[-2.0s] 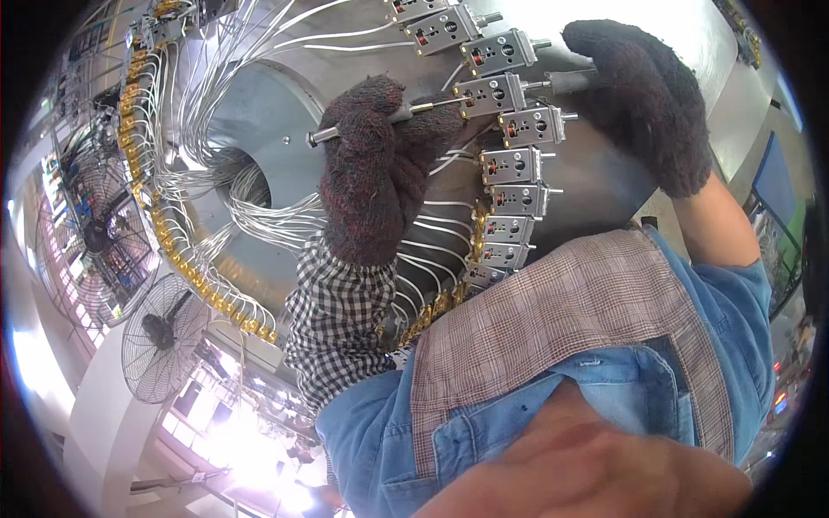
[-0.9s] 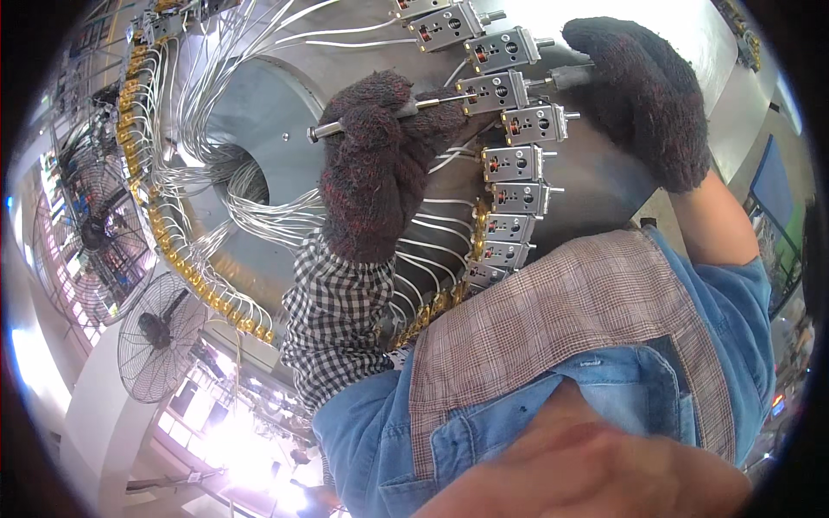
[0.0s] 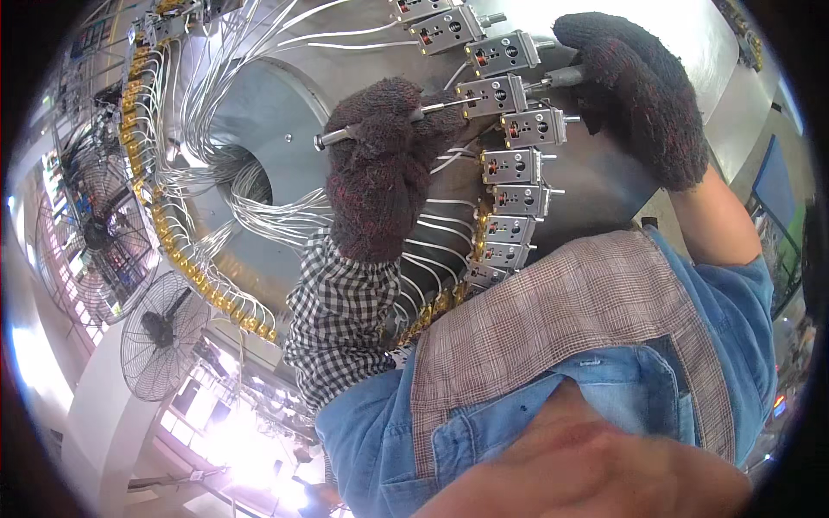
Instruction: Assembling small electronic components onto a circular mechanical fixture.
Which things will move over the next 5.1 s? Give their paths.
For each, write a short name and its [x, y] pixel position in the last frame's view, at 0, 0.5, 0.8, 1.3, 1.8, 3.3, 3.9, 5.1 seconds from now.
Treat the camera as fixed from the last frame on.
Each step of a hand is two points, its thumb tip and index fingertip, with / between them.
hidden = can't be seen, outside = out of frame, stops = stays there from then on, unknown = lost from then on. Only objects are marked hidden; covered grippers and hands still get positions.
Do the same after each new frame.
slim screwdriver with silver end cap: [394, 120] [391, 119] [391, 118] [391, 116] [395, 117] [425, 142] stops
screwdriver with thick gray grip: [569, 76] [571, 79] [569, 79] [570, 76] [572, 80] [602, 116] stops
left hand: [378, 110]/[399, 89] [371, 112]/[397, 88] [366, 119]/[389, 90] [371, 118]/[391, 83] [384, 107]/[401, 84] [398, 137]/[429, 116] [392, 145]/[426, 112] [399, 135]/[433, 123]
right hand: [601, 56]/[568, 41] [620, 64]/[581, 16] [615, 62]/[580, 15] [621, 71]/[593, 13] [587, 86]/[571, 30] [638, 111]/[614, 58] [637, 101]/[607, 57] [623, 106]/[608, 65]

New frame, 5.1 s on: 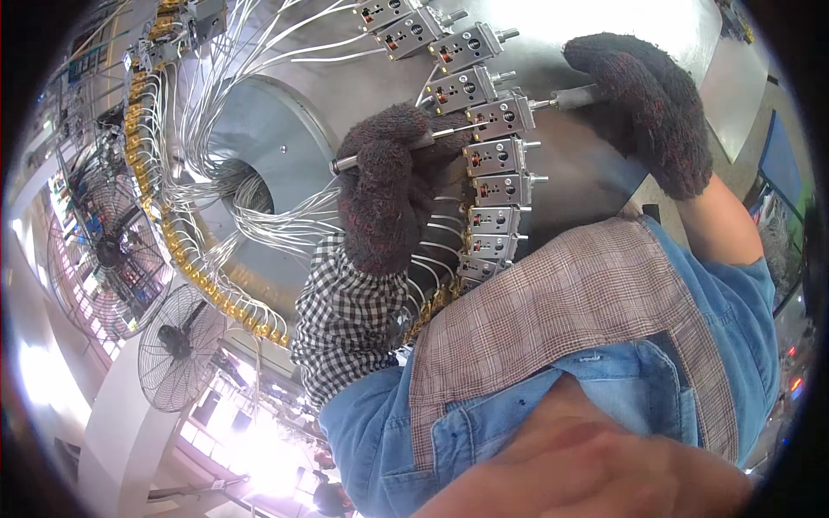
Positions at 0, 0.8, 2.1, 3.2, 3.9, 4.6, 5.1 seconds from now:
slim screwdriver with silver end cap: [409, 145] [406, 140] [399, 164] [392, 159] [397, 160] stops
screwdriver with thick gray grip: [578, 97] [574, 93] [586, 137] [561, 138] stops
left hand: [380, 139]/[414, 124] [378, 130]/[411, 117] [362, 167]/[402, 139] [360, 148]/[401, 137] [359, 155]/[405, 140] [356, 162]/[397, 131] [408, 156]/[408, 137]
right hand: [601, 88]/[581, 48] [619, 68]/[581, 34] [624, 123]/[604, 81] [587, 144]/[582, 92] [601, 135]/[576, 99] [593, 143]/[572, 106] [591, 125]/[569, 89]

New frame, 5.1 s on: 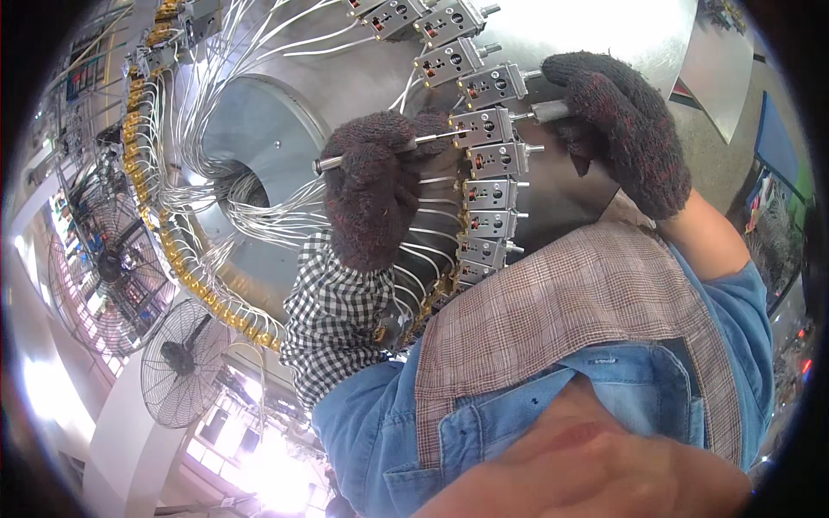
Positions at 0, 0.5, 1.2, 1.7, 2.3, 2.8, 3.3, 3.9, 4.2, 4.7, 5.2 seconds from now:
slim screwdriver with silver end cap: [394, 148] [392, 145] [394, 147] [395, 148] [393, 142] [393, 145] [408, 171] stops
screwdriver with thick gray grip: [554, 111] [557, 113] [559, 111] [557, 113] [556, 110] [572, 108] [572, 146] [566, 146] stops
left hand: [403, 141]/[402, 124] [363, 137]/[405, 127] [365, 142]/[392, 131] [362, 146]/[401, 131] [363, 130]/[395, 105] [356, 143]/[396, 119] [377, 164]/[419, 149] [375, 163]/[414, 152] [377, 161]/[422, 151] [378, 160]/[417, 150] [374, 167]/[416, 154]
right hand: [583, 98]/[558, 66] [585, 101]/[560, 59] [580, 101]/[562, 59] [582, 108]/[560, 68] [591, 92]/[562, 57] [610, 98]/[584, 60] [611, 136]/[588, 89] [603, 150]/[585, 103] [602, 144]/[587, 100] [591, 144]/[571, 103] [606, 135]/[581, 90]

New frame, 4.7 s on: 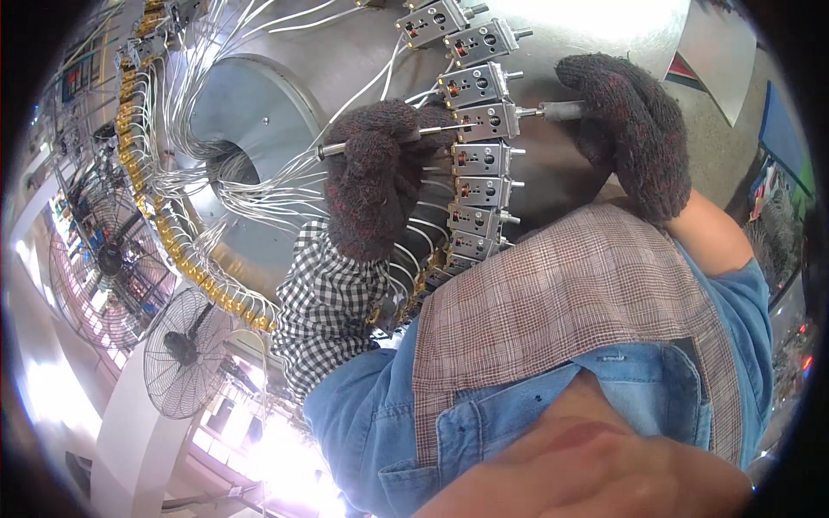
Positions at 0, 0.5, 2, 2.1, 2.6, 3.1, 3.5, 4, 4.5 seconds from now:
slim screwdriver with silver end cap: [398, 137] [396, 136] [388, 153] [394, 163] [374, 134] [336, 65] outside outside outside
screwdriver with thick gray grip: [562, 110] [563, 110] [583, 125] [578, 142] [543, 130] [486, 51] outside outside outside
round metal fixture with wired components: [289, 144] [289, 144] [289, 144] [289, 144] [286, 148] [268, 145] [256, 106] [250, 56] [260, 47]
left hand: [364, 130]/[406, 121] [360, 137]/[405, 124] [344, 146]/[393, 132] [363, 163]/[403, 146] [330, 123]/[377, 111] [309, 60]/[338, 43] outside outside outside
right hand: [591, 115]/[568, 69] [606, 101]/[579, 57] [615, 123]/[594, 79] [611, 139]/[598, 89] [577, 120]/[557, 83] [515, 10]/outside outside unknown

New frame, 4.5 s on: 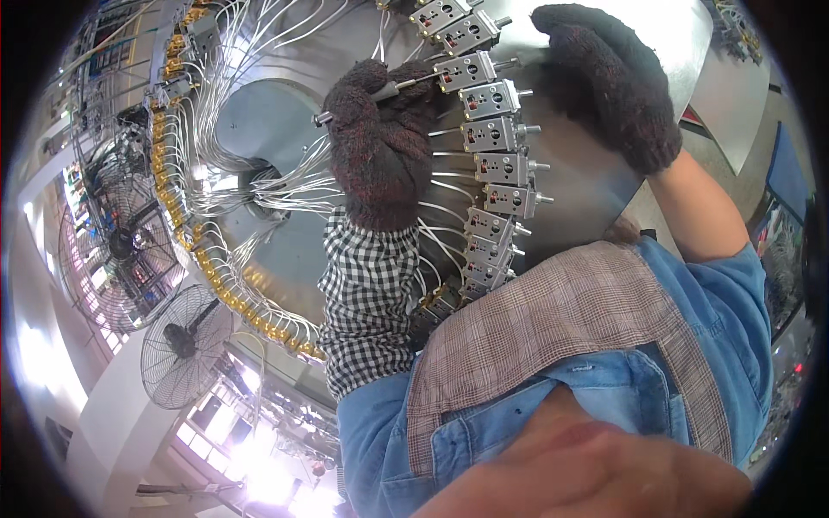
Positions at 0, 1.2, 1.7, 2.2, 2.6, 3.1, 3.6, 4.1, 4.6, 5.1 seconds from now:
slim screwdriver with silver end cap: [380, 95] [409, 95] [415, 93] [413, 95] [415, 93] [420, 93] [423, 87] stops
screwdriver with thick gray grip: [535, 57] [560, 56] [568, 58] [574, 53] stops
left hand: [344, 103]/[373, 70] [380, 98]/[403, 62] [393, 97]/[411, 59] [382, 99]/[403, 60] [383, 99]/[403, 60] [390, 100]/[405, 62] [399, 89]/[413, 54] [387, 85]/[409, 53] [392, 85]/[417, 51] [396, 84]/[420, 50]
right hand: [579, 48]/[556, 10] [589, 49]/[561, 17] [604, 55]/[575, 22] [609, 60]/[577, 2] [624, 29]/[580, 6] [628, 22]/[582, 9] [622, 46]/[574, 16] [632, 42]/[591, 1] [627, 38]/[587, 4] [610, 67]/[581, 18]

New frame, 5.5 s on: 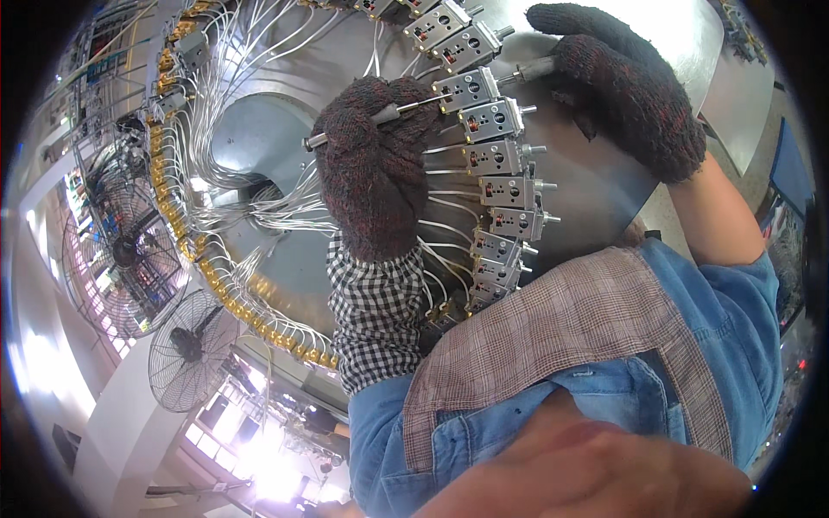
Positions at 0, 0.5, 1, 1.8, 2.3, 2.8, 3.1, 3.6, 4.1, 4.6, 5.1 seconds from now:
slim screwdriver with silver end cap: [378, 118] [380, 115] [381, 131] [399, 139] [397, 140] [391, 139] stops
screwdriver with thick gray grip: [536, 69] [537, 65] [571, 70] [567, 104] [555, 100] [547, 100] stops
left hand: [342, 126]/[371, 84] [345, 124]/[372, 82] [348, 140]/[379, 96] [366, 143]/[402, 111] [362, 145]/[393, 110] [353, 142]/[388, 109] [355, 143]/[382, 109] [353, 147]/[387, 117] stops
right hand: [578, 53]/[545, 16] [560, 39]/[525, 25] [598, 55]/[571, 30] [602, 89]/[577, 54] [589, 74]/[565, 54] [591, 71]/[559, 57] [586, 68]/[558, 60] [589, 75]/[558, 68] [580, 70]/[553, 47] [582, 67]/[557, 45] [576, 68]/[546, 55]

